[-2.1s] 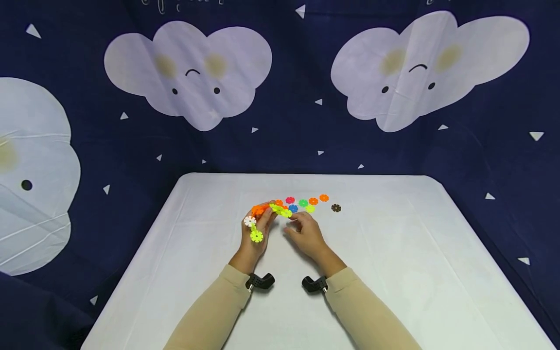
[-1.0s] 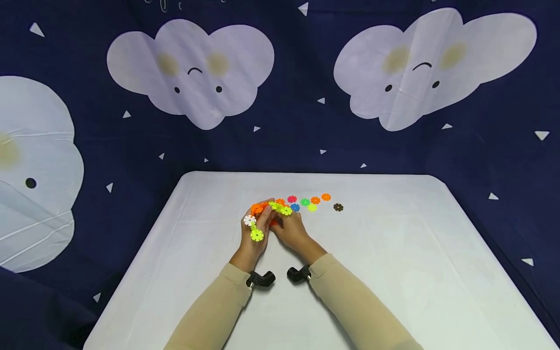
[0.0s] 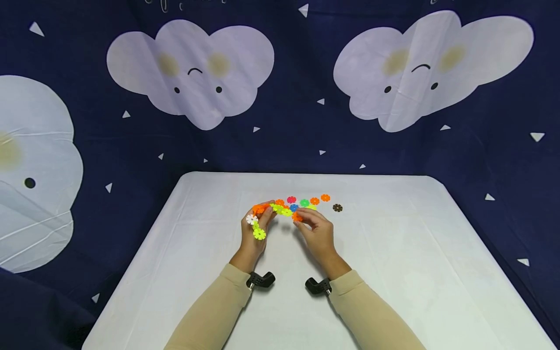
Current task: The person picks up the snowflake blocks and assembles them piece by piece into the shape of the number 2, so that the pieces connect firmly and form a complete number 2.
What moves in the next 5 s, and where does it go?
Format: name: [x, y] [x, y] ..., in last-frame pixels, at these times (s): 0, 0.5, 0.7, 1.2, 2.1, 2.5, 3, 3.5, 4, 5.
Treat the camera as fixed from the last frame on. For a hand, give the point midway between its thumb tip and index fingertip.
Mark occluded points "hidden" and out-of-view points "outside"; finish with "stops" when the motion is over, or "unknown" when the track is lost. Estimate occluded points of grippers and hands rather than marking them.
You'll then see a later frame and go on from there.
orange snowflake block: hidden [286, 208] [286, 208] [286, 208] [286, 208] [290, 211] [294, 214] [297, 221] stops
right hand: [297, 218] [296, 218] [295, 220] [294, 222] [289, 217] [286, 212] [294, 215] [297, 223] stops

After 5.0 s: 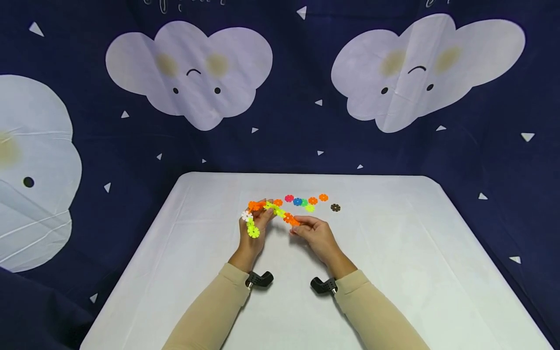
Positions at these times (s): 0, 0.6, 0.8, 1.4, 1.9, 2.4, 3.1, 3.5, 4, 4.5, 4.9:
pink snowflake block: [289, 198] [289, 198] [289, 198] [289, 204] [302, 208] [301, 224] [300, 227] stops
right hand: [295, 224] [296, 211] [291, 204] [286, 205] [303, 209] [304, 228] stops

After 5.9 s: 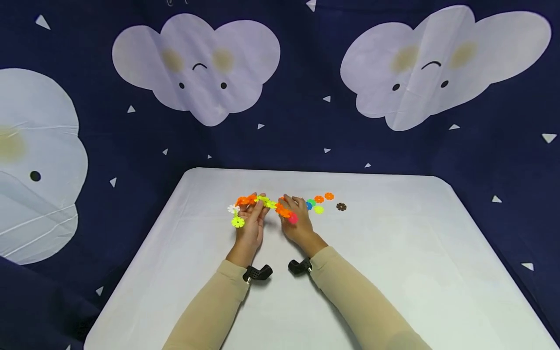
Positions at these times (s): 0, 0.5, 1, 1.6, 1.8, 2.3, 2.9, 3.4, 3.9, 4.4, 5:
orange snowflake block: [280, 209] [281, 209] [280, 208] [280, 209] [280, 209] [281, 209] [283, 210] [284, 210] [285, 211] [284, 214] [286, 221]
orange snowflake block: [286, 214] [287, 213] [287, 213] [287, 214] [287, 214] [288, 214] [289, 215] [291, 215] [292, 215] [291, 217] [291, 224]
orange snowflake block: [291, 207] [298, 214] [307, 221] [302, 225] [301, 226] [302, 225] [303, 225] [304, 227] [305, 226] [305, 228] [299, 234]
right hand: [281, 207] [283, 209] [307, 219] [305, 229] [305, 229] [306, 227] [306, 228] [307, 228] [308, 228] [308, 231] [303, 237]

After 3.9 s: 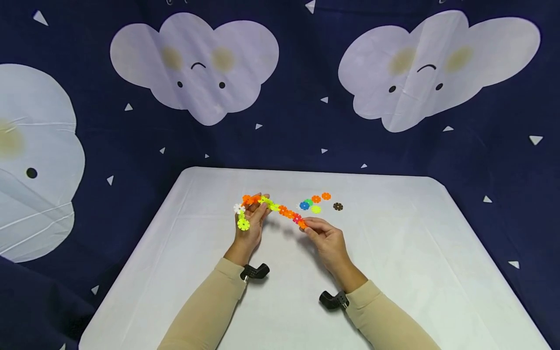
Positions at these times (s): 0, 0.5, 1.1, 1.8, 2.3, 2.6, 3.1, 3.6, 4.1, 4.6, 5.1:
multicolored snowflake block assembly: [273, 206] [272, 208] [273, 209] [276, 207] [286, 201] [292, 199] [300, 196] [298, 200] [292, 197] [292, 196] [297, 200]
orange snowflake block: [283, 210] [282, 213] [283, 220] [285, 222] [291, 217] [295, 215] [301, 213] [297, 216] [292, 211] [291, 211] [294, 215]
orange snowflake block: [290, 214] [289, 217] [288, 224] [288, 227] [293, 223] [296, 222] [301, 221] [297, 220] [292, 219] hidden hidden
pink snowflake block: [297, 219] [296, 221] [293, 228] [290, 231] [294, 228] [297, 227] [301, 225] hidden hidden hidden hidden
orange snowflake block: [303, 225] [302, 227] [297, 232] [293, 237] [295, 235] [298, 235] [297, 233] [296, 231] [291, 227] stops
neon yellow snowflake block: [316, 209] [316, 209] [316, 209] [316, 209] [316, 209] [316, 209] [316, 209] [316, 209] [315, 208] [308, 216] [299, 222]
left hand: [265, 198] [265, 199] [264, 197] [266, 197] [282, 201] [298, 216] [304, 224] [299, 227] [294, 223] stops
right hand: [306, 227] [305, 230] [300, 236] [295, 242] [296, 239] [298, 238] [300, 235] [301, 235] [316, 209] [306, 216] [301, 223]

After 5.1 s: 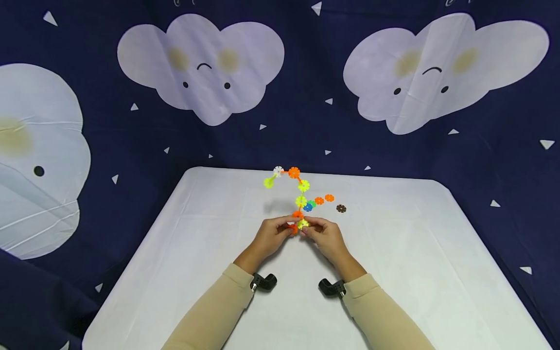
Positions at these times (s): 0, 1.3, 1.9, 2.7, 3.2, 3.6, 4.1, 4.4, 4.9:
blue snowflake block: [308, 208] [308, 208] [307, 206] [304, 221] [303, 223] [304, 224] [303, 224] [304, 221] [302, 219]
right hand: [304, 224] [312, 217] [309, 205] [308, 218] [307, 221] [307, 222] [306, 222] [314, 211] [302, 208]

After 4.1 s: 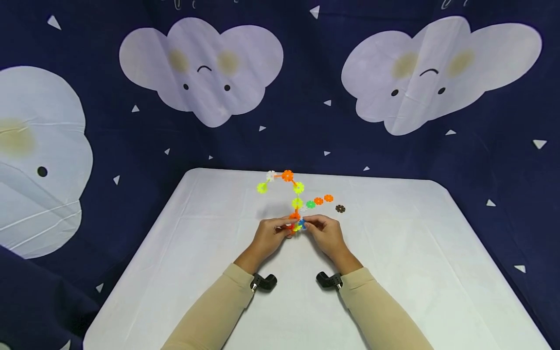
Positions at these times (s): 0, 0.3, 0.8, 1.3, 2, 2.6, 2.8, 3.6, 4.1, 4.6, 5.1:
white snowflake block: [304, 209] [304, 209] hidden hidden [309, 213] [306, 218] stops
green snowflake block: [311, 204] [311, 204] [311, 204] [311, 204] [311, 204] [311, 204] [311, 204] [311, 204] [310, 206] [314, 212] [314, 216]
right hand: [305, 222] [312, 211] [301, 208] [304, 210] [311, 214] [308, 220] [308, 222] [315, 208] [308, 205] [316, 210] [316, 214]

